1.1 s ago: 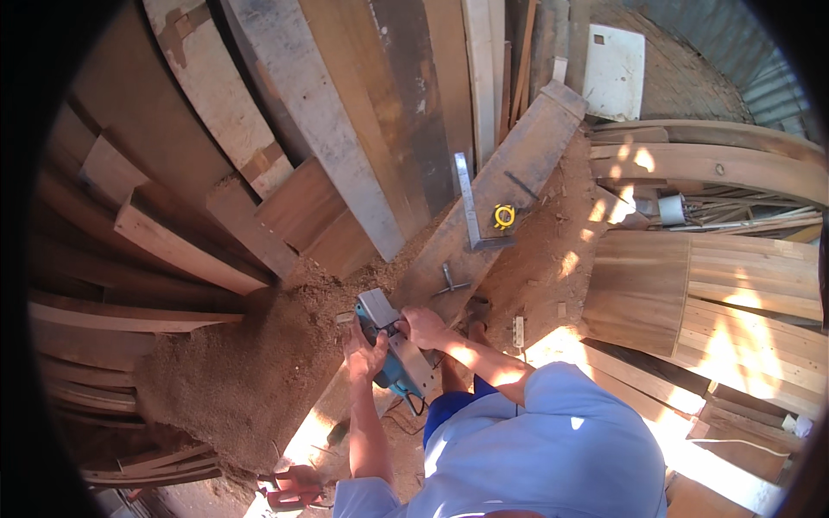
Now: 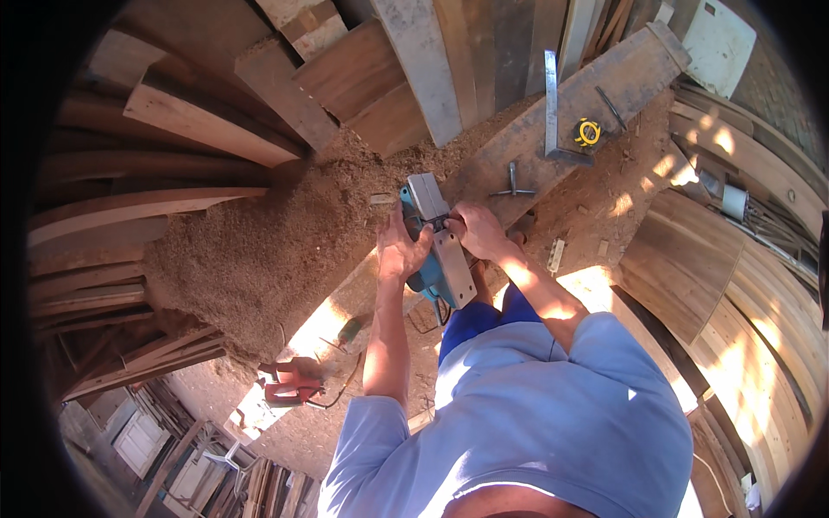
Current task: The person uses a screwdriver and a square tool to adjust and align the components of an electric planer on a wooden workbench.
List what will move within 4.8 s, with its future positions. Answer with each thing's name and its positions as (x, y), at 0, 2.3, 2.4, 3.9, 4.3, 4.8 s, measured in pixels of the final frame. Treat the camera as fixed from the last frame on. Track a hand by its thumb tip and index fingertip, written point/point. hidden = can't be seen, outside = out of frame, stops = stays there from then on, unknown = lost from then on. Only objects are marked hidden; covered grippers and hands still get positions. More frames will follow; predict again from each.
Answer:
right hand: (451, 224)/(454, 219) (450, 223)/(454, 219) (450, 222)/(454, 218) (451, 222)/(454, 218) (455, 224)/(451, 217) (477, 217)/(474, 208)

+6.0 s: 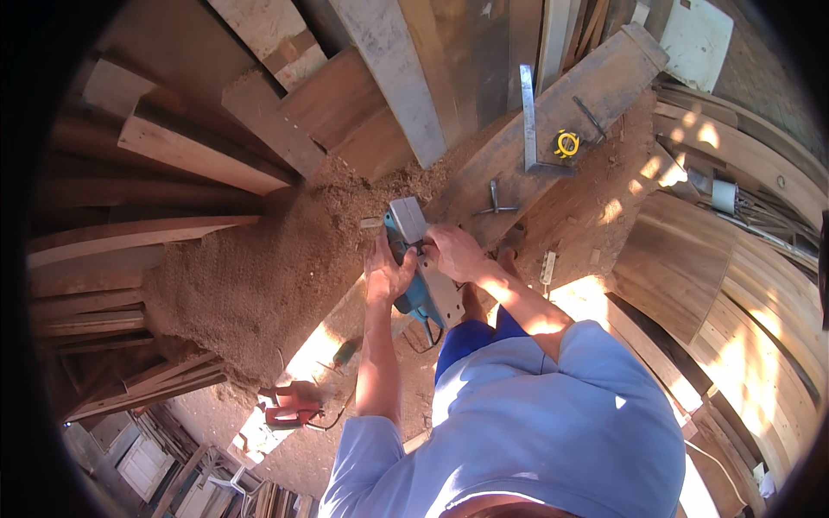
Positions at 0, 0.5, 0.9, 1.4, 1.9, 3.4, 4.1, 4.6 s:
left hand: (412, 253)/(380, 226) (413, 251)/(381, 226) (413, 250)/(381, 225) (415, 248)/(382, 223) (404, 237)/(380, 222) stops

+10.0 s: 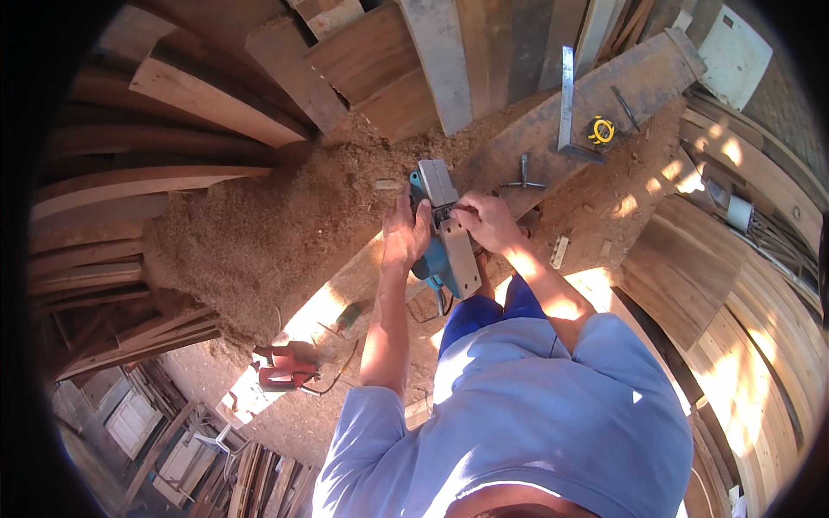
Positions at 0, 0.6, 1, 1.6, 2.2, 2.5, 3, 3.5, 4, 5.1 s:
right hand: (458, 213)/(464, 210) (448, 217)/(450, 213) (449, 218)/(451, 213) (443, 217)/(445, 212) (442, 217)/(446, 212) (444, 217)/(449, 213) stops

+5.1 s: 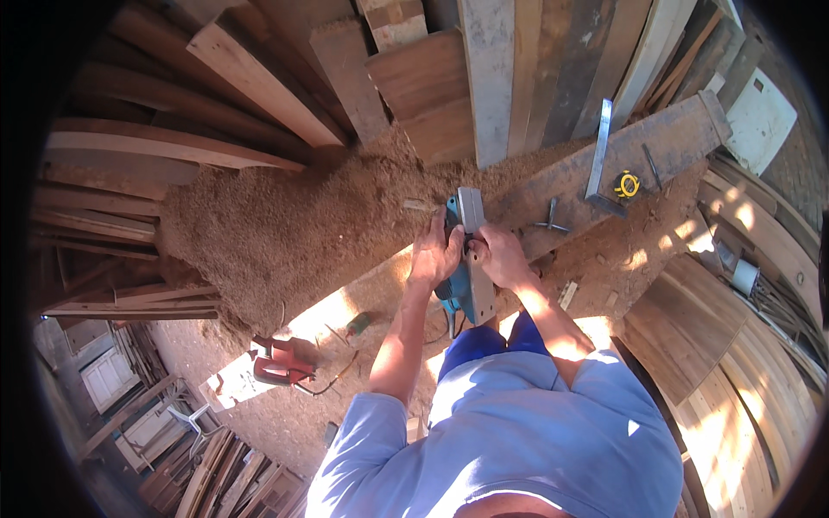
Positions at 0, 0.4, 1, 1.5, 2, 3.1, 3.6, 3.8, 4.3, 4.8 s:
left hand: (457, 228)/(438, 207) (456, 228)/(437, 207) (454, 228)/(434, 207) (455, 227)/(435, 205) (454, 228)/(435, 206) (454, 228)/(435, 206) (453, 229)/(433, 207) (455, 227)/(434, 207) (453, 226)/(432, 206) (466, 262)/(451, 242)
right hand: (473, 244)/(478, 241) (473, 242)/(478, 241) (471, 245)/(476, 242) (473, 243)/(479, 242) (476, 246)/(479, 242) (470, 249)/(477, 244) (473, 248)/(472, 238) (477, 247)/(475, 238) (529, 237)/(528, 225) (488, 249)/(485, 240)

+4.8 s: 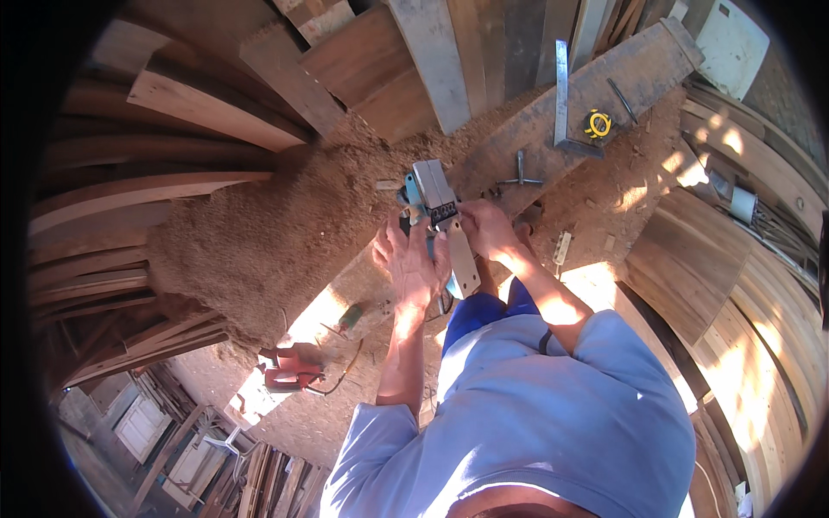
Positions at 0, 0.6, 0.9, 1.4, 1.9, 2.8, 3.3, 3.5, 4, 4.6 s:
dark metal blade clamp plate: (443, 211) (443, 213) (444, 213) (443, 211) (443, 211) (441, 212) (440, 214) (442, 214) (430, 219) (471, 191)
left hand: (439, 237)/(421, 219) (437, 230)/(427, 217) (439, 229)/(426, 220) (430, 232)/(415, 220) (449, 236)/(429, 223) (449, 245)/(430, 227) (428, 230)/(422, 225) (432, 229)/(425, 226) (424, 230)/(411, 231) (449, 199)/(437, 184)
right hand: (464, 218)/(460, 210) (455, 223)/(448, 213) (458, 222)/(450, 214) (461, 211)/(455, 205) (453, 221)/(448, 214) (453, 215)/(446, 214) (454, 213)/(449, 215) (456, 209)/(451, 212) (443, 215)/(438, 219) (489, 198)/(489, 202)

